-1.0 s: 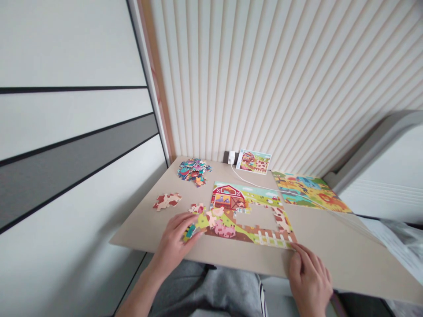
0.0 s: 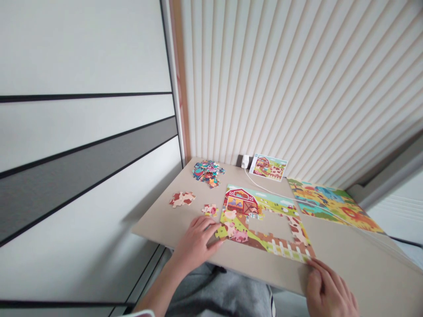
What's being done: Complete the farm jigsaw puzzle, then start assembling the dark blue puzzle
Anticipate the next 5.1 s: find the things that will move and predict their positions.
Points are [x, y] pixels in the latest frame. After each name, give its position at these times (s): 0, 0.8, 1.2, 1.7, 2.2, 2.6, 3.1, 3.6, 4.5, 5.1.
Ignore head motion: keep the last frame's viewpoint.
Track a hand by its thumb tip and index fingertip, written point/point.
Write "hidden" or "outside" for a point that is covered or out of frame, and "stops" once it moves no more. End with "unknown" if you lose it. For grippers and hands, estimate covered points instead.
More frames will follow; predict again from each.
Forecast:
green and cream puzzle piece: [225, 230] [226, 233] [226, 233] [225, 231] [208, 228] stops
teal farmer puzzle piece: [200, 230] [200, 230] [200, 228] [199, 227] [189, 218] [224, 225] [259, 224] [254, 222] stops
left hand: [221, 241]/[224, 227] [194, 235]/[194, 217] [200, 238]/[199, 221] [198, 236]/[197, 224] [189, 227]/[184, 214] [220, 235]/[220, 224] [246, 255]/[252, 246] [245, 256]/[252, 247] [249, 257]/[254, 243] [249, 257]/[253, 243]
right hand: [316, 273]/[311, 262] [316, 273]/[311, 262] [313, 272]/[309, 261] [224, 251]/[227, 232] [210, 239]/[211, 224] [227, 234]/[220, 235] [268, 222]/[264, 220] [262, 218]/[257, 217] [259, 230]/[257, 222] [258, 226]/[256, 217]

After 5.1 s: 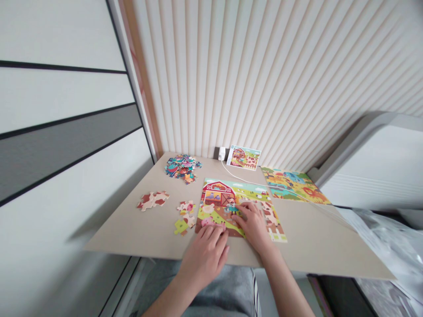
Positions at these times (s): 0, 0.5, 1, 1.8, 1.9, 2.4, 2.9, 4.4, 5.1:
cow face puzzle piece: [186, 207] [186, 207] [186, 207] [187, 207] [188, 207] [191, 202] [219, 218] [245, 204] [246, 205]
left hand: [227, 248]/[231, 233] [227, 248]/[231, 234] [227, 248]/[233, 233] [186, 214]/[180, 211] [190, 214]/[182, 211] [187, 208]/[188, 195] [215, 222]/[220, 206] [224, 239]/[230, 235] [224, 238]/[230, 235]
right hand: [236, 216]/[234, 208] [236, 217]/[232, 211] [277, 221]/[274, 219] [274, 224]/[274, 222] [274, 224]/[274, 222] [275, 224]/[273, 221] [261, 225]/[255, 222] [248, 204]/[250, 205] [276, 203]/[271, 200]

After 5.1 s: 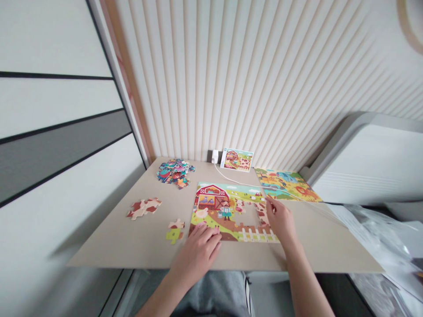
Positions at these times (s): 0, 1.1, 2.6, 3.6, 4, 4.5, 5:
brown-spotted cream puzzle piece: [137, 210] [137, 210] [165, 217] [168, 216] [219, 247] [255, 210] [251, 207]
left hand: [218, 244]/[224, 240] [180, 239]/[185, 229] [162, 227]/[166, 217] [162, 229]/[166, 214] [209, 255]/[223, 242] [209, 247]/[221, 238] [208, 247]/[220, 237]
right hand: [269, 204]/[265, 201] [279, 218]/[277, 216] [279, 219]/[277, 216] [279, 218]/[276, 216] [239, 233]/[231, 226] [258, 209]/[256, 211] [257, 206]/[255, 207]

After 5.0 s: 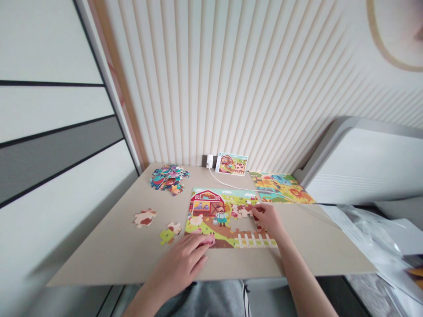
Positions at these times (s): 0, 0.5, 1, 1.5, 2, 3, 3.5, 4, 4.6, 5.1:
left hand: [203, 255]/[216, 244] [203, 255]/[216, 243] [203, 256]/[216, 244] [203, 256]/[215, 244] [203, 256]/[217, 244] [175, 253]/[185, 240] [166, 245]/[168, 226] [163, 245]/[169, 229] stops
right hand: [252, 210]/[250, 211] [250, 210]/[252, 212] [250, 212]/[246, 210] [248, 212]/[246, 210] [272, 215]/[269, 213] [270, 220]/[266, 220] stops

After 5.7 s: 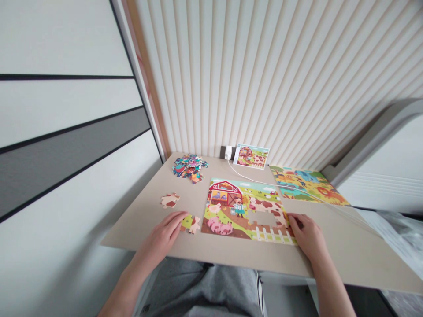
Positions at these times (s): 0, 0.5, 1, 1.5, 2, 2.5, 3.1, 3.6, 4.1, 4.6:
green and cream puzzle piece: [191, 223] [191, 220] [191, 221] [190, 221] [195, 226] [245, 243] [256, 216] stops
left hand: [180, 225]/[188, 213] [182, 224]/[187, 212] [187, 228]/[188, 214] [187, 229]/[186, 214] [192, 234]/[192, 219] [243, 257]/[243, 241] [224, 242]/[230, 236] stops
right hand: [291, 218]/[287, 217] [291, 218]/[287, 217] [291, 218]/[287, 217] [291, 218]/[287, 217] [290, 218]/[287, 216] [258, 246]/[251, 249] [265, 214]/[269, 227] [265, 214]/[270, 226] [262, 215]/[269, 223] [293, 215]/[295, 227]

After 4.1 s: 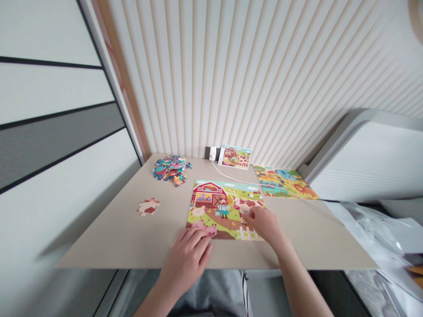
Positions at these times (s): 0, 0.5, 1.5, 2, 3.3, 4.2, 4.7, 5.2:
brown-spotted cream puzzle piece: [148, 207] [148, 207] [156, 211] [156, 209] [220, 226] [255, 218] stops
left hand: [209, 245]/[216, 240] [209, 247]/[215, 241] [160, 211]/[156, 198] [161, 211]/[159, 199] [221, 227]/[225, 212] [211, 226]/[213, 219] stops
right hand: [246, 214]/[252, 221] [273, 212]/[275, 223] [278, 218]/[279, 228] [277, 219]/[279, 229] [245, 217]/[238, 213] [259, 215]/[258, 222] [260, 216]/[260, 223] [253, 220]/[248, 213]

